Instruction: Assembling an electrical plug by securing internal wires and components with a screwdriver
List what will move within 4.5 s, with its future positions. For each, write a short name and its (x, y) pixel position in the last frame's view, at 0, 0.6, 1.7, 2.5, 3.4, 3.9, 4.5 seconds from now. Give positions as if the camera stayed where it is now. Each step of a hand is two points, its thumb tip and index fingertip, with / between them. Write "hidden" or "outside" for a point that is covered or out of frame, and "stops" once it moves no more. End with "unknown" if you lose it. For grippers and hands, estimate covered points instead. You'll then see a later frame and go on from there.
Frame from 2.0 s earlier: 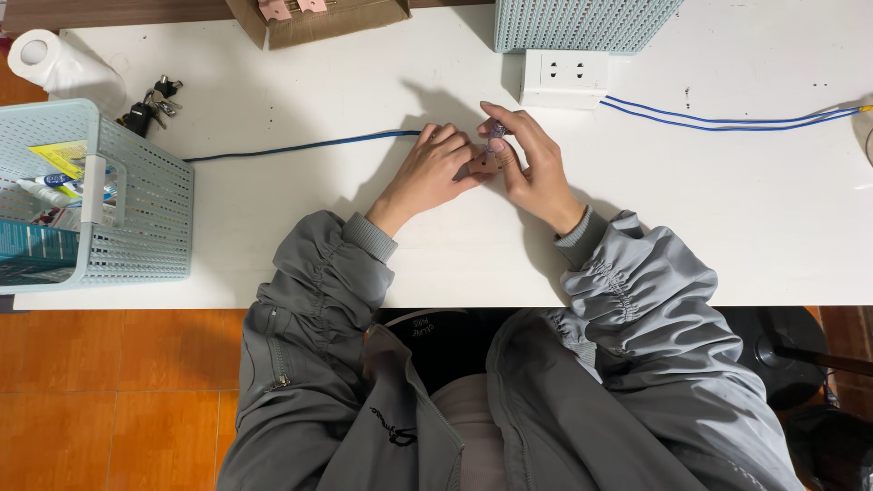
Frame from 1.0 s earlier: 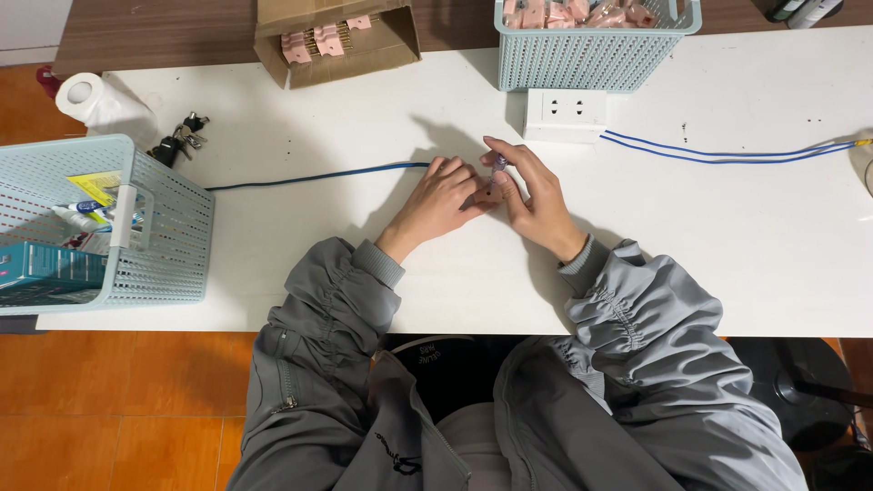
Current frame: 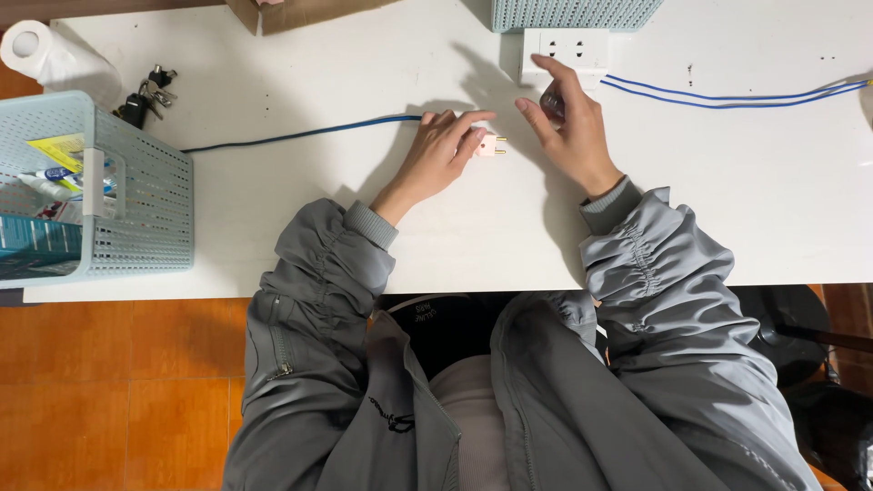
clear-handled screwdriver: (552, 104) (533, 149) (514, 148) (524, 159) (554, 128) (555, 123) (537, 106)
pink plug base: (487, 147) (454, 106) (441, 94) (479, 164) stops
pink plug cover: (486, 145) (454, 103) (441, 92) (479, 159) (506, 118) (512, 119) (512, 122)
brass plug pin: (501, 139) (471, 92) (456, 79) hidden (496, 154) stops
left hand: (479, 131)/(491, 114) (443, 87)/(453, 74) (426, 78)/(436, 65) (472, 130)/(476, 121) (431, 111)/(426, 95) (487, 178)/(487, 145) (488, 171)/(481, 160)
right hand: (522, 100)/(537, 60) (504, 148)/(497, 140) (486, 145)/(472, 131) (486, 176)/(491, 150) (508, 134)/(514, 107) (518, 132)/(521, 100) (537, 100)/(542, 59)

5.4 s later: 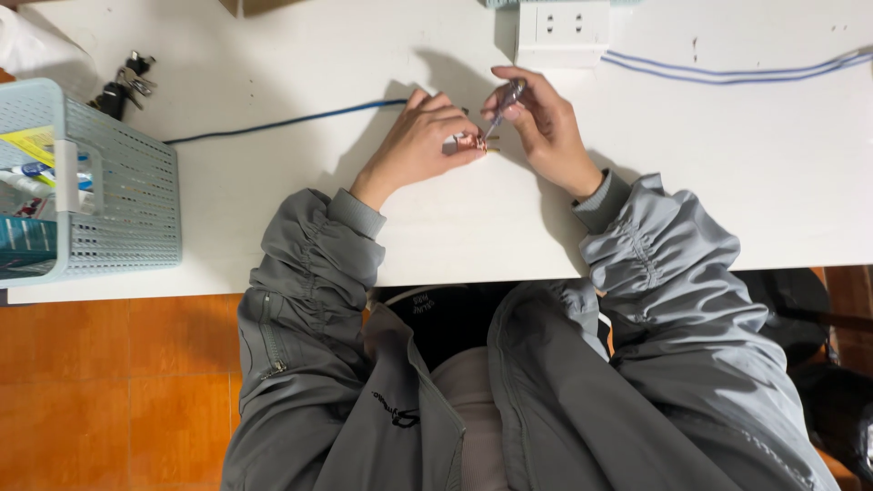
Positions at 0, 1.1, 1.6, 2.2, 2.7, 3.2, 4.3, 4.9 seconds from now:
clear-handled screwdriver: (501, 110) (484, 122) (490, 119) (497, 113) (542, 63) (520, 83) stops
left hand: (484, 157)/(474, 145) (479, 151)/(467, 145) (481, 151)/(467, 143) (483, 153)/(473, 138) (452, 112)/(446, 100) (450, 116)/(444, 92) (419, 93)/(412, 105) (420, 96)/(415, 107)
right hand: (504, 106)/(496, 71) (483, 124)/(476, 87) (487, 120)/(481, 81) (495, 111)/(499, 68) (540, 60)/(559, 47) (535, 93)/(524, 70) (513, 97)/(511, 88) (512, 97)/(511, 91)

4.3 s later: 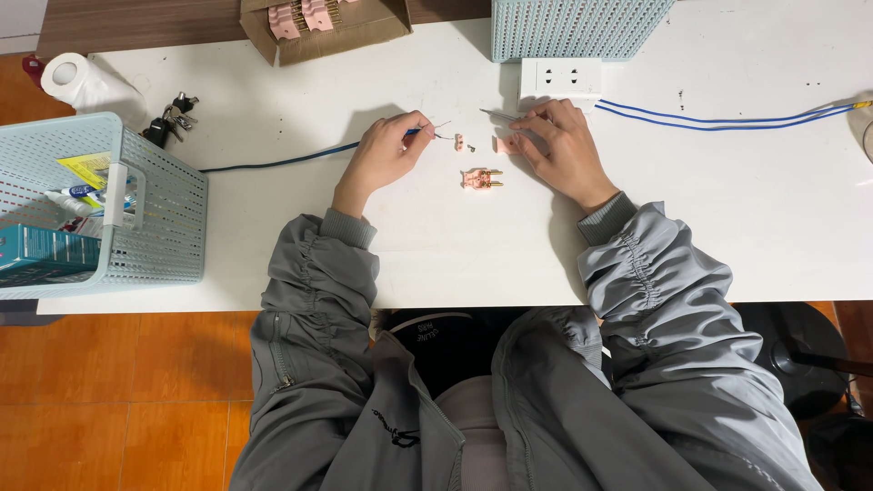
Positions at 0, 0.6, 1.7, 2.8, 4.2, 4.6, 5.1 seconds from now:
blue cable with stripped ends: (321, 154) (320, 156) (322, 157) (330, 172) stops
left hand: (431, 131)/(425, 141) (432, 134)/(427, 143) (431, 132)/(426, 142) (453, 178)/(452, 171) (479, 163)/(480, 164) stops
right hand: (516, 136)/(514, 128) (515, 136)/(515, 130) (512, 139)/(511, 130) (493, 181)/(502, 163) (490, 165)/(490, 158) stops

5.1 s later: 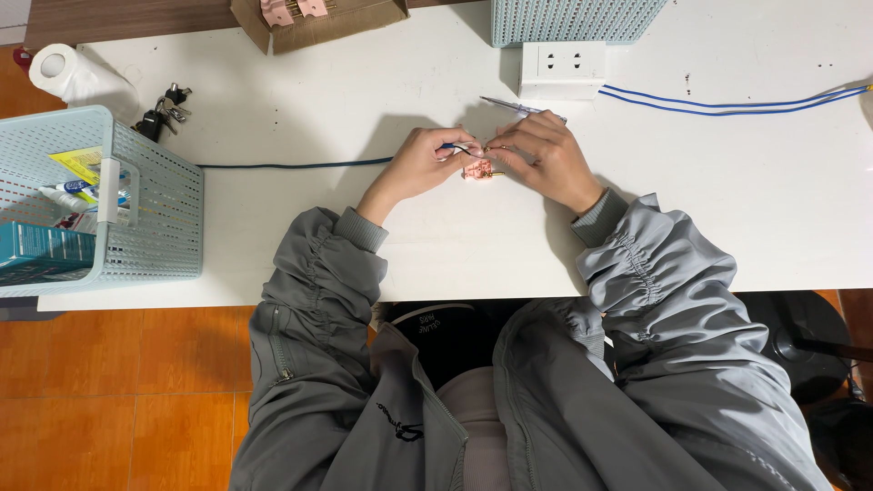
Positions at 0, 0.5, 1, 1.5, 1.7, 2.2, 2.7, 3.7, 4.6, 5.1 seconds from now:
left hand: (482, 158)/(480, 154) (456, 136)/(451, 147) (460, 140)/(453, 150) (462, 141)/(457, 152) (465, 145)/(461, 155) (469, 145)/(463, 159) (470, 151)/(468, 163) (467, 153)/(466, 165) (469, 150)/(463, 163) (472, 181)/(474, 149)
right hand: (486, 151)/(490, 145) (496, 139)/(500, 134) (495, 138)/(501, 134) (499, 138)/(499, 131) (498, 139)/(498, 131) (496, 142)/(494, 136) (492, 149)/(489, 143) (486, 152)/(489, 144) (484, 153)/(488, 146) (486, 161)/(486, 154)

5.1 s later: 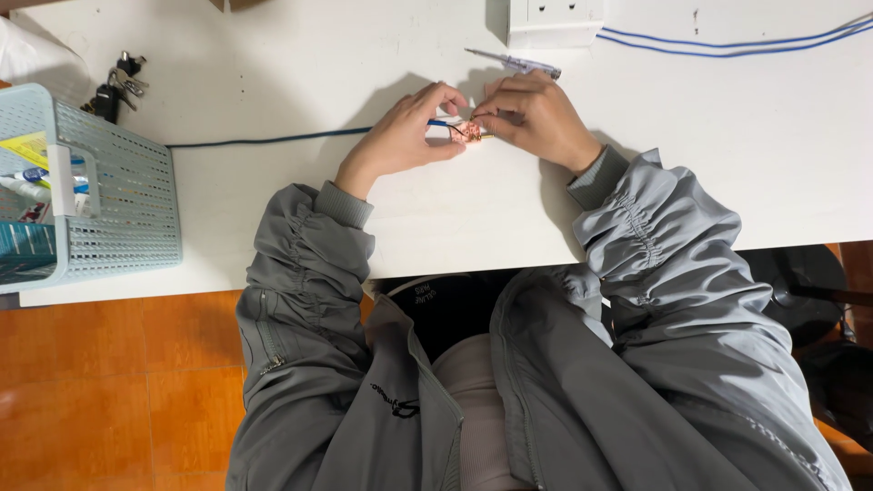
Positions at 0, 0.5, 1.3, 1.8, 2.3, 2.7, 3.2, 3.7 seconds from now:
left hand: (460, 150)/(461, 114) (461, 146)/(464, 121) (459, 148)/(467, 133) (457, 149)/(458, 119) stops

